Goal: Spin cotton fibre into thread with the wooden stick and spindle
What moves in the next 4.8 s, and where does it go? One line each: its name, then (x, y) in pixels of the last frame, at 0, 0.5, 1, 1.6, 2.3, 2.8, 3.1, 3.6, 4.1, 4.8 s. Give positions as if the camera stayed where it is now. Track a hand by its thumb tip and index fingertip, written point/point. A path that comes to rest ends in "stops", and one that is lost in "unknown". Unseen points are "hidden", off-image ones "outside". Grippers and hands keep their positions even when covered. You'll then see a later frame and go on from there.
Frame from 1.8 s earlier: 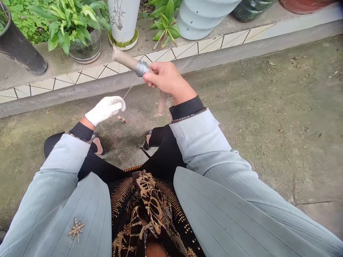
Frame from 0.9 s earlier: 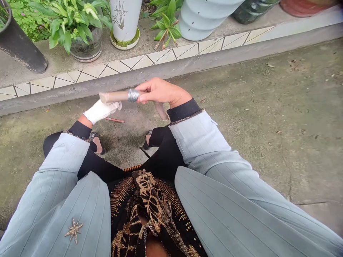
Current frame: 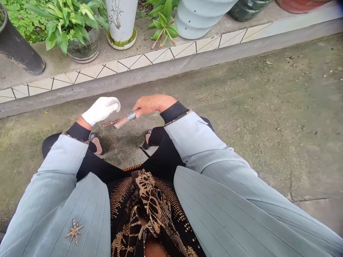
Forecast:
wooden stick wound with grey thread: (135, 114) (143, 73) (142, 77) (134, 120) (132, 83) (135, 94) (132, 110) (130, 115) (128, 125) (142, 103)
small reddish-brown spindle: (110, 124) (114, 122) (115, 126) (115, 120) (117, 127) (114, 126) (113, 126) (117, 131) (120, 135) hidden
left hand: (119, 107)/(117, 112) (116, 98)/(119, 97) (120, 113)/(127, 113) (109, 104)/(115, 106) (120, 102)/(123, 101) (120, 108)/(124, 110) (116, 105)/(120, 107) (116, 107)/(120, 109) (125, 122)/(121, 126) (125, 132)/(127, 134)
right hand: (138, 117)/(138, 118) (138, 78)/(139, 86) (139, 83)/(141, 85) (137, 124)/(137, 125) (129, 82)/(130, 85) (136, 97)/(134, 94) (135, 112)/(129, 112) (131, 118)/(121, 117) (129, 129)/(116, 122) (141, 108)/(137, 99)

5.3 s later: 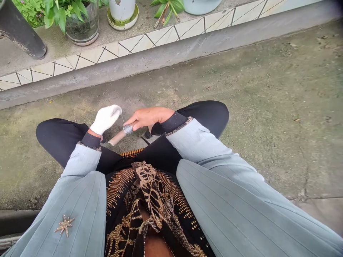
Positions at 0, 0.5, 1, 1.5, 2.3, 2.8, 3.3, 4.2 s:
wooden stick wound with grey thread: (131, 127) (135, 108) (134, 96) (135, 123) (137, 94) (133, 95) (137, 92) (133, 94)
left hand: (118, 112)/(120, 114) (126, 115)/(127, 119) (127, 114)/(130, 116) (123, 113)/(124, 114) (133, 114)/(131, 118) (131, 113)/(131, 118) (130, 108)/(132, 112) (121, 106)/(120, 108)
right hand: (135, 129)/(125, 130) (134, 112)/(123, 102) (130, 99)/(127, 92) (139, 124)/(134, 125) (134, 99)/(130, 90) (133, 98)/(129, 88) (132, 97)/(127, 88) (128, 97)/(124, 89)

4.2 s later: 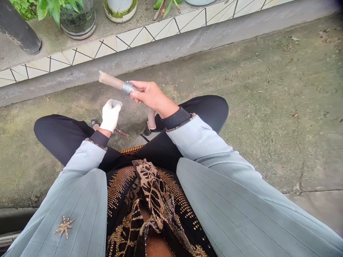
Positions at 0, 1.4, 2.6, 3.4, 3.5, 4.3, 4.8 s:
wooden stick wound with grey thread: (132, 90) (129, 92) (135, 117) (140, 83) (137, 87) (139, 103) (138, 86)
small reddish-brown spindle: (121, 132) (122, 122) hidden (123, 122) (124, 122) (115, 128) (114, 128)
left hand: (120, 103)/(119, 105) (116, 102)/(116, 102) (128, 116)/(126, 118) (131, 109)/(129, 113) (131, 110)/(129, 115) (126, 106)/(123, 110) (129, 114)/(129, 117)
right hand: (126, 94)/(122, 85) (124, 96)/(120, 88) (139, 118)/(134, 119) (133, 87)/(134, 88) (134, 91)/(135, 91) (136, 109)/(131, 108) (134, 90)/(137, 92)

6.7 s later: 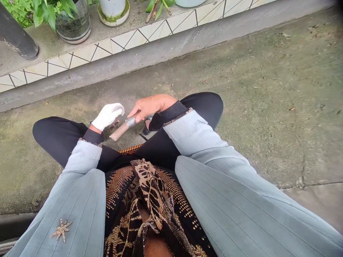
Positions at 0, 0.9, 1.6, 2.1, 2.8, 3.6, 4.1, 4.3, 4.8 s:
wooden stick wound with grey thread: (133, 120) (130, 94) (135, 94) (129, 92) (135, 109) (133, 105) (134, 96) (132, 92) (141, 77)
small reddish-brown spindle: (114, 126) (123, 122) (119, 125) (116, 127) hidden hidden hidden (116, 120) (112, 124)
right hand: (135, 122)/(129, 122) (129, 99)/(127, 92) (130, 101)/(123, 94) (124, 96)/(122, 91) (133, 113)/(124, 109) (136, 106)/(131, 104) (131, 102)/(123, 95) (129, 96)/(125, 87) (139, 85)/(136, 76)

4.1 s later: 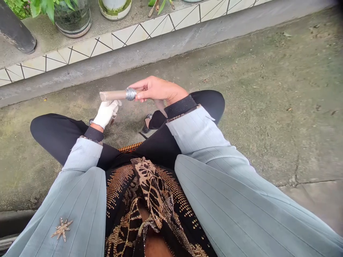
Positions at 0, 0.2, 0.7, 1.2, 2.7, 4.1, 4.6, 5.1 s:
wooden stick wound with grey thread: (135, 94) (133, 89) (142, 74) (133, 116) (131, 118) (126, 103) (135, 90) (134, 97)
small reddish-brown spindle: hidden (116, 118) (112, 122) (108, 125) (116, 120) (117, 123) (113, 126) (116, 124)
right hand: (132, 99)/(124, 92) (130, 94)/(125, 84) (140, 82)/(137, 73) (134, 119)/(126, 116) (134, 119)/(131, 121) (123, 106)/(117, 104) (135, 93)/(134, 89) (130, 101)/(123, 97)

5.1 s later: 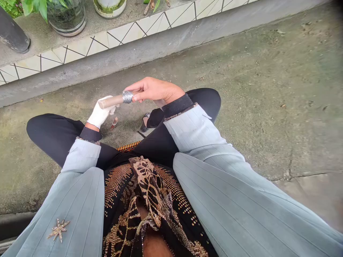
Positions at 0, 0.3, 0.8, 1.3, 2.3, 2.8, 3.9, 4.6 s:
wooden stick wound with grey thread: (131, 96) (127, 71) (128, 72) (123, 97) (129, 85) (134, 88) (128, 95) (139, 73)
small reddish-brown spindle: (114, 124) (110, 123) (114, 120) (115, 111) (121, 110) (124, 109) (119, 112) hidden
left hand: (117, 102)/(116, 106) (123, 102)/(122, 105) (118, 92)/(117, 96) (109, 68)/(105, 77) (128, 98)/(125, 104) (125, 99)/(123, 104) (127, 95)/(121, 97) (130, 110)/(130, 113)
right hand: (127, 100)/(120, 96) (120, 66)/(113, 75) (130, 75)/(129, 73) (127, 101)/(121, 103) (127, 88)/(124, 88) (136, 91)/(134, 90) (131, 99)/(117, 89) (139, 78)/(137, 70)

